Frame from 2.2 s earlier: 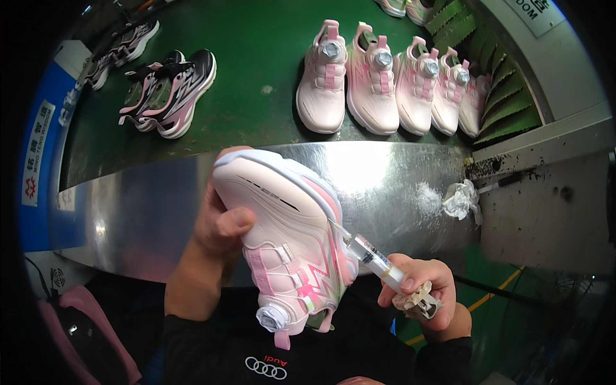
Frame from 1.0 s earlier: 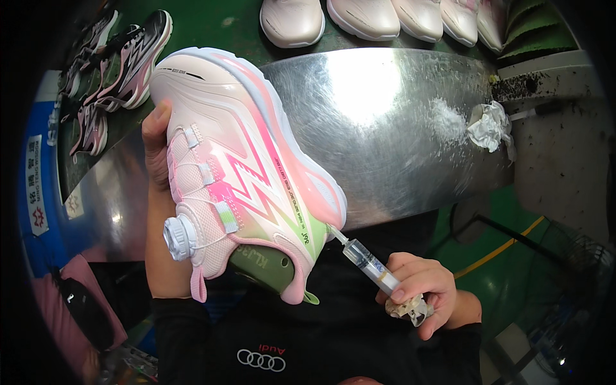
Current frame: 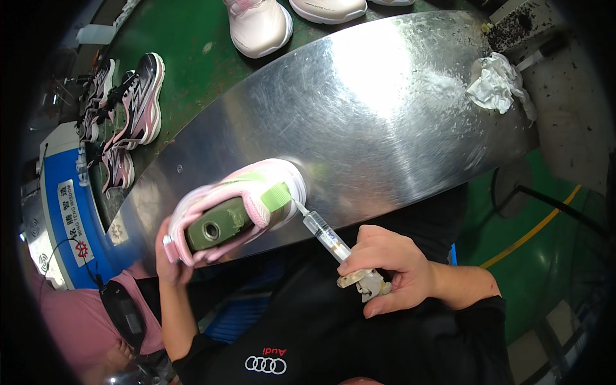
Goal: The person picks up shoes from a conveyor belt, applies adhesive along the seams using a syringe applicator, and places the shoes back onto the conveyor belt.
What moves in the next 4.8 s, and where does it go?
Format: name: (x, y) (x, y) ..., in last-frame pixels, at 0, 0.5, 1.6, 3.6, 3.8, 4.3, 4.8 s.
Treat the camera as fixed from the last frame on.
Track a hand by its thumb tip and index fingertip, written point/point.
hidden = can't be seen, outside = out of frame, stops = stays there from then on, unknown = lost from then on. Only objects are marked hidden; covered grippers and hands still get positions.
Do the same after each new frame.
clear adhesive syringe: (333, 242) (330, 257) (438, 328) (493, 241) (444, 160) (406, 109) (410, 109)
light pink sneaker: (236, 210) (258, 233) (288, 225) (297, 182) (260, 216) (199, 48) (234, 16)
left hand: (169, 226)/(181, 214) (239, 301)/(242, 253) (359, 279)/(373, 206) (355, 249)/(381, 213) (277, 291)/(297, 235) (200, 91)/(207, 78) (181, 93)/(185, 91)
right hand: (361, 317)/(342, 274) (357, 342)/(337, 289) outside/(427, 370) (437, 294)/(468, 267) (418, 206)/(436, 166) (390, 168)/(402, 126) (394, 169)/(403, 127)

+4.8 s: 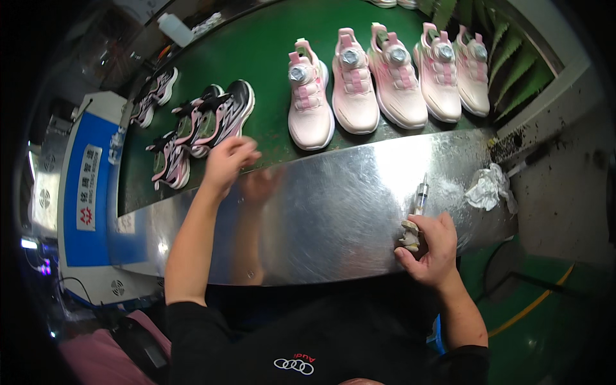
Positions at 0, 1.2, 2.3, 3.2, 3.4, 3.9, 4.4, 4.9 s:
clear adhesive syringe: (418, 208) (429, 217) (406, 243) (324, 274) (323, 275) (345, 267) (355, 260) (362, 282)
black and pink sneaker: (227, 116) (227, 116) (265, 242) (221, 266) (222, 265) (231, 253) (271, 235) (280, 231)
left hand: (248, 145)/(249, 144) (221, 245)/(215, 205) (262, 223)/(269, 174) (279, 274)/(276, 219) (278, 273)/(275, 215) (268, 255)/(267, 197) (248, 224)/(259, 172) (238, 203)/(260, 165)
right hand: (399, 248)/(411, 220) (415, 257)/(427, 222) (474, 334)/(424, 254) outside/(335, 299) outside/(335, 306) (429, 355)/(364, 292) (416, 339)/(370, 279) (407, 350)/(373, 303)

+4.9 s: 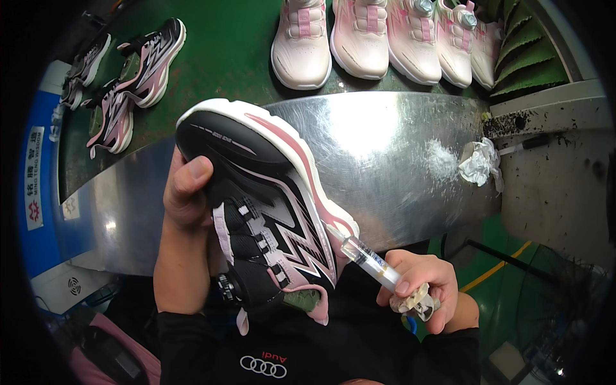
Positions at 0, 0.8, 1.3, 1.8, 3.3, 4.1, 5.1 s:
clear adhesive syringe: (375, 267) (379, 289) (375, 286) (368, 273) (351, 292) (417, 343) (406, 316)
black and pink sneaker: (265, 204) (265, 201) (259, 205) (240, 217) (259, 243) (300, 238) (322, 207)
left hand: (198, 164)/(229, 108) (189, 137)/(226, 119) (190, 129)/(222, 118) (159, 164)/(184, 153) (261, 321)/(261, 275) (336, 304)/(356, 281) (371, 269)/(397, 245)
right hand: (436, 341)/(393, 292) (418, 353)/(392, 315) (408, 346)/(387, 310) (396, 335)/(381, 297) (365, 353)/(360, 319) outside/(421, 371) (379, 350)/(390, 341)

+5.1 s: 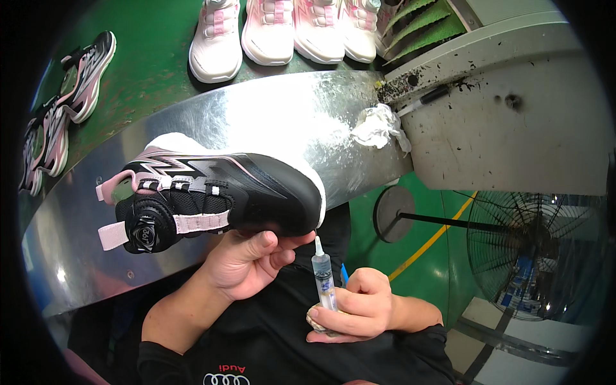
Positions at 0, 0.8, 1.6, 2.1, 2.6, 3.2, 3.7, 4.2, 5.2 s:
clear adhesive syringe: (326, 286) (344, 181) (318, 197) (253, 203) (242, 213) (264, 228) (359, 144) (318, 144) (314, 143)
black and pink sneaker: (217, 193) (215, 216) hidden hidden hidden hidden (205, 221) (146, 165) (205, 32)
black and pink sneaker: (87, 77) (87, 77) (87, 77) (87, 77) (87, 77) (87, 77) (87, 77) (87, 77) (106, 60)
left hand: (263, 236)/(287, 210) (260, 280)/(278, 267) unknown
right hand: (313, 328)/(315, 314) (330, 237)/(342, 199) (393, 258)/(337, 209) (347, 266)/(261, 213) (309, 299)/(251, 237) (342, 304)/(276, 247) (382, 186)/(372, 144) (302, 194)/(314, 155) (295, 195)/(307, 157)

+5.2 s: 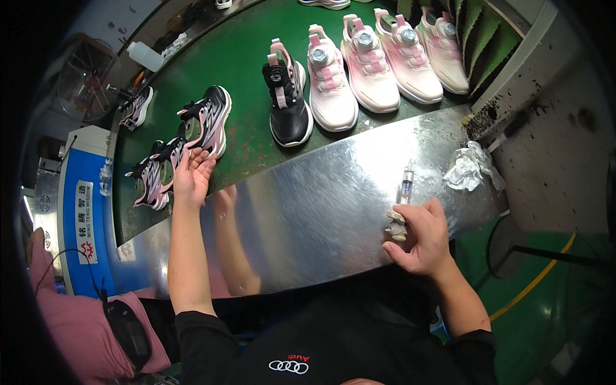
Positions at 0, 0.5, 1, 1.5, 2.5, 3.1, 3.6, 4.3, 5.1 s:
clear adhesive syringe: (404, 195) (407, 198) (434, 210) (427, 214) (298, 271) (294, 264) (313, 258) (337, 259) (363, 288)
black and pink sneaker: (208, 123) (224, 194) (263, 216) (282, 207) (311, 250) (306, 252) (292, 247) (274, 239) (277, 233)
left hand: (182, 151)/(197, 153) (193, 225)/(207, 246) (199, 199)/(212, 202) (248, 160)/(252, 154) (268, 269)/(256, 216) (262, 267)/(252, 214) (247, 249)/(242, 196) (223, 218)/(251, 180) (217, 199)/(242, 180)
right hand: (388, 243)/(397, 210) (389, 239)/(399, 210) (424, 254)/(427, 223) (427, 257)/(426, 229) (397, 374)/(303, 301) (373, 364)/(307, 287) (367, 311)/(334, 280) (391, 321)/(351, 278) (407, 341)/(375, 306)

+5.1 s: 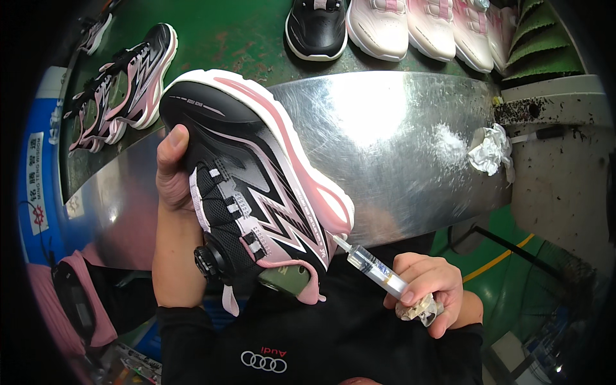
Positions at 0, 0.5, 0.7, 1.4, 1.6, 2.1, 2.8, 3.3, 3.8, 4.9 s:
clear adhesive syringe: (381, 274) (379, 267) (377, 265) (357, 250) (347, 248) (341, 261) (344, 285) (381, 337) (422, 346) (411, 324)
black and pink sneaker: (255, 183) (254, 185) (250, 188) (217, 208) (211, 210) (218, 226) (255, 236) (273, 238) (306, 237) (325, 218)
left hand: (172, 127)/(215, 99) (170, 117)/(209, 94) (170, 117)/(208, 94) (147, 193)/(160, 177) (150, 205)/(162, 187) (167, 252)/(175, 230) (249, 318)/(249, 264) (287, 320)/(313, 275) (345, 295)/(367, 264) (363, 273)/(396, 250)
right hand: (434, 342)/(399, 300) (425, 334)/(395, 294) (421, 330)/(394, 291) (378, 318)/(370, 278) (365, 316)/(361, 278) (359, 329)/(352, 290) (360, 358)/(352, 316) outside/(388, 367) outside/(417, 378) (378, 353)/(391, 349)

